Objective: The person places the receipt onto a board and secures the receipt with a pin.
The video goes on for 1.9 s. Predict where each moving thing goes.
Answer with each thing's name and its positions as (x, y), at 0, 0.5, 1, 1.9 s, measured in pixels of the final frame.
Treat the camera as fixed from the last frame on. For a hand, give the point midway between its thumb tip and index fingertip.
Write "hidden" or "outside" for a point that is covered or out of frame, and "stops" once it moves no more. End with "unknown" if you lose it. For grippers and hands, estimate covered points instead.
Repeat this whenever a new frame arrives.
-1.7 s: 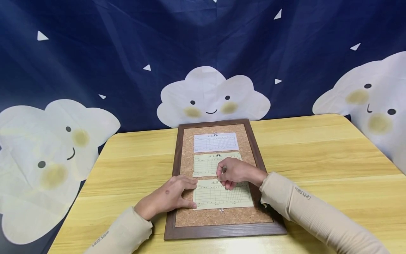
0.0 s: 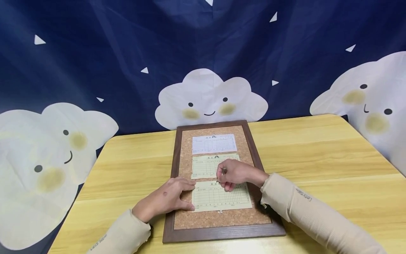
left hand: (194, 198) (192, 199) (190, 196) (178, 181)
right hand: (218, 182) (219, 184) (223, 178) (239, 163)

